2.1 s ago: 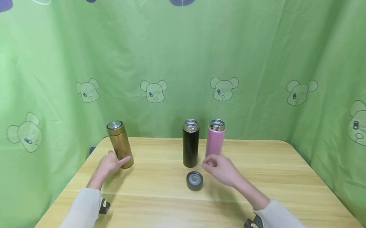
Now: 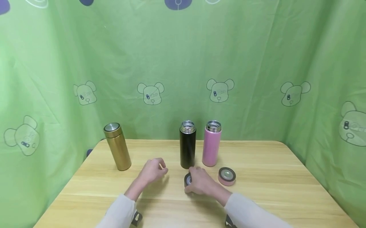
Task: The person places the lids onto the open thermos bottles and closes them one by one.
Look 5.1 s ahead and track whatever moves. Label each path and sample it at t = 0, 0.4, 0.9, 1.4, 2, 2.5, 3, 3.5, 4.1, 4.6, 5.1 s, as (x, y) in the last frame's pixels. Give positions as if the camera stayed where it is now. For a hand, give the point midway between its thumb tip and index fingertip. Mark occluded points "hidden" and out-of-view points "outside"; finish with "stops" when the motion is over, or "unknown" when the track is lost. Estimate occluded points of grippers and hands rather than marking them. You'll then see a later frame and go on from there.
black thermos bottle: (188, 146) (188, 146) (188, 146) (188, 146) (188, 146) (188, 145) (183, 150) (180, 161) (186, 170) stops
black thermos lid: (189, 181) (189, 177) (193, 171) (198, 171) (200, 171) (201, 170) (204, 168) (210, 165) (213, 165) (213, 165) (211, 157)
left hand: (175, 169) (174, 167) (177, 152) (188, 139) (197, 137) (201, 141) (197, 145) (194, 156) (200, 166) stops
right hand: (197, 180) (196, 177) (199, 171) (204, 171) (206, 171) (207, 171) (210, 168) (215, 166) (217, 165) (218, 165) (215, 157)

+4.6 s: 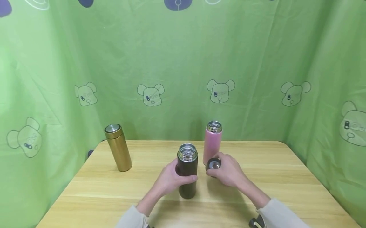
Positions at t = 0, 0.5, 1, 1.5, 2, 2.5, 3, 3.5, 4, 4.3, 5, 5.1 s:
black thermos lid: (213, 165) (212, 157) (208, 152) (210, 150) (210, 151) (208, 152) (210, 150) (208, 144) (198, 140) (192, 141) (188, 145) (187, 146)
right hand: (219, 165) (216, 157) (213, 149) (213, 146) (215, 147) (216, 148) (215, 146) (213, 141) (205, 136) (199, 139) (193, 144) (193, 145)

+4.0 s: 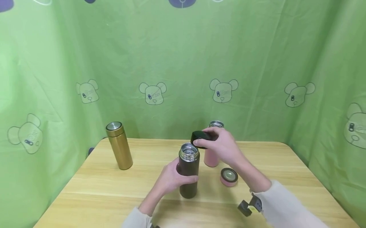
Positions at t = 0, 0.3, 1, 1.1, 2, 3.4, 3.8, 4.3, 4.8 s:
black thermos lid: (200, 139) (195, 141) (190, 145) (190, 146) stops
right hand: (207, 136) (201, 139) (196, 144) (195, 144) (194, 147) (195, 144) (195, 146) stops

